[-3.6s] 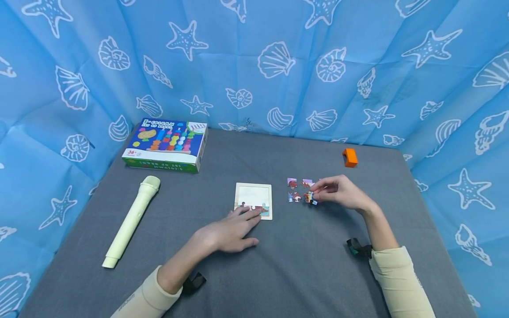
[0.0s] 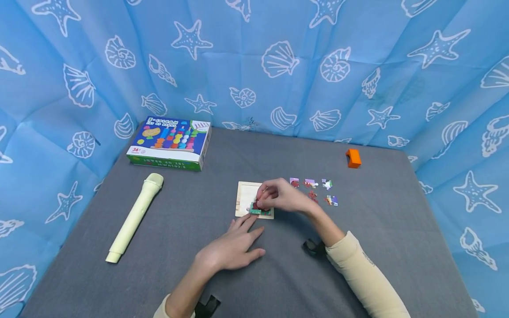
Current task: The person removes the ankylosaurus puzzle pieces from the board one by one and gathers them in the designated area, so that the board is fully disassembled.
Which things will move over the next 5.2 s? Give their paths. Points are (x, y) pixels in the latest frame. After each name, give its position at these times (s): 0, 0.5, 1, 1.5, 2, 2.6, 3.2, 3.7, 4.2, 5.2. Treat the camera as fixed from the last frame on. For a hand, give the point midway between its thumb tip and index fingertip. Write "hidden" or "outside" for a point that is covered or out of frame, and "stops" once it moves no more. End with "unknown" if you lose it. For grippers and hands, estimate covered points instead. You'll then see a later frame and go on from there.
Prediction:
green and red corner puzzle piece: (255, 208) (283, 213) (295, 216) stops
red and green edge puzzle piece: (255, 208) (255, 208) (255, 208) (255, 208) (255, 208) (255, 208) (255, 209) (258, 211) (287, 211) (317, 216)
right hand: (263, 203) (290, 208) (300, 212) (305, 212) (296, 210) (267, 208) (258, 208) (263, 208) (294, 208) (322, 214)

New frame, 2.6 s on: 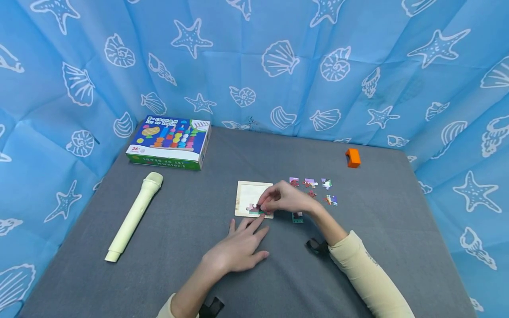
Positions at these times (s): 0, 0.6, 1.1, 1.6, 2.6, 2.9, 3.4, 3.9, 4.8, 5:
red and green edge puzzle piece: (254, 208) (255, 209) (258, 210) (287, 211) (317, 216) (317, 218) (317, 218) (317, 218) hidden hidden
right hand: (266, 207) (258, 207) (263, 208) (293, 208) (322, 213) (323, 211) (311, 211) (291, 207) (273, 207) (272, 207)

